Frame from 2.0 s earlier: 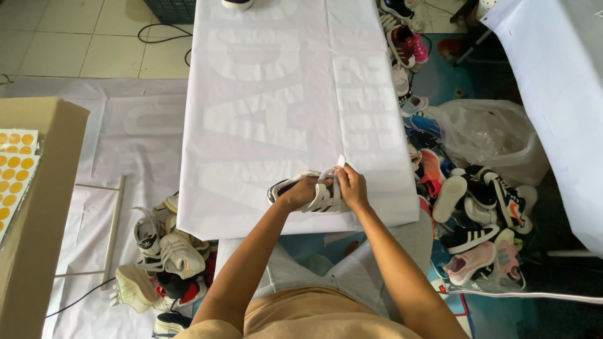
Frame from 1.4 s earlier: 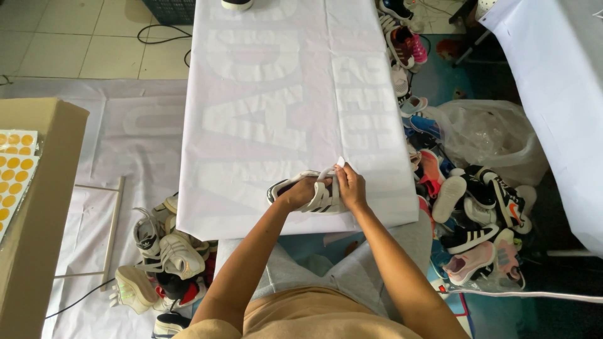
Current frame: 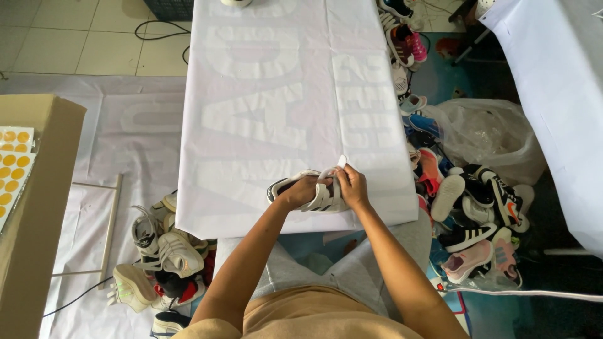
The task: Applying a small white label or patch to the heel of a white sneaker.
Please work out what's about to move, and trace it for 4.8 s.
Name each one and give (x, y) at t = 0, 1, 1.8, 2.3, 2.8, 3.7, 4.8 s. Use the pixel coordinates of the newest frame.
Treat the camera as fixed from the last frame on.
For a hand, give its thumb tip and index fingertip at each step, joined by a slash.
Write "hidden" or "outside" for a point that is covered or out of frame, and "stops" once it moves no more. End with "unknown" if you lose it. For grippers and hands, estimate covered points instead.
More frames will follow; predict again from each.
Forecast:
left hand: (326, 177)/(332, 181) (341, 169)/(337, 187) (338, 181)/(335, 186) (339, 185)/(333, 187) (339, 189)/(334, 187) (334, 187)/(333, 188) (336, 175)/(332, 186)

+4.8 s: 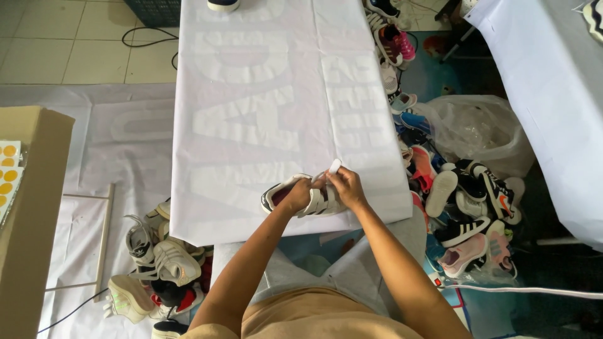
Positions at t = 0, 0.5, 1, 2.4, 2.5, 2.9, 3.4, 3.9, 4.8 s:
left hand: (329, 176)/(326, 188) (325, 180)/(322, 191) (331, 189)/(327, 195) (325, 174)/(323, 188) (327, 188)/(325, 190) (333, 193)/(330, 194) (330, 192)/(328, 193) (328, 192)/(326, 197) (329, 186)/(328, 193)

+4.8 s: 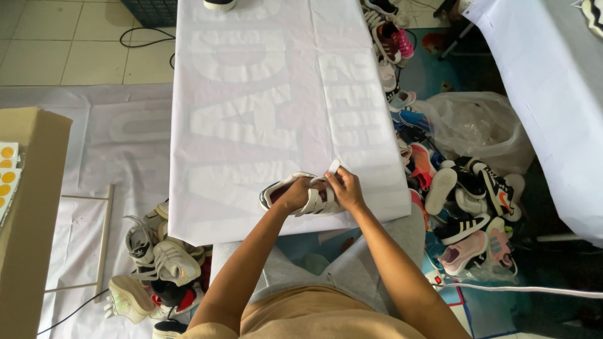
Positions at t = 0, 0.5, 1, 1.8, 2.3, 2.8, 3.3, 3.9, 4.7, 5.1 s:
right hand: (326, 175)/(326, 179) (326, 172)/(327, 179) (324, 173)/(327, 179) (334, 165)/(328, 169) (326, 172)/(328, 182) (325, 176)/(328, 182) (331, 166)/(327, 167) (325, 173)/(324, 176) stops

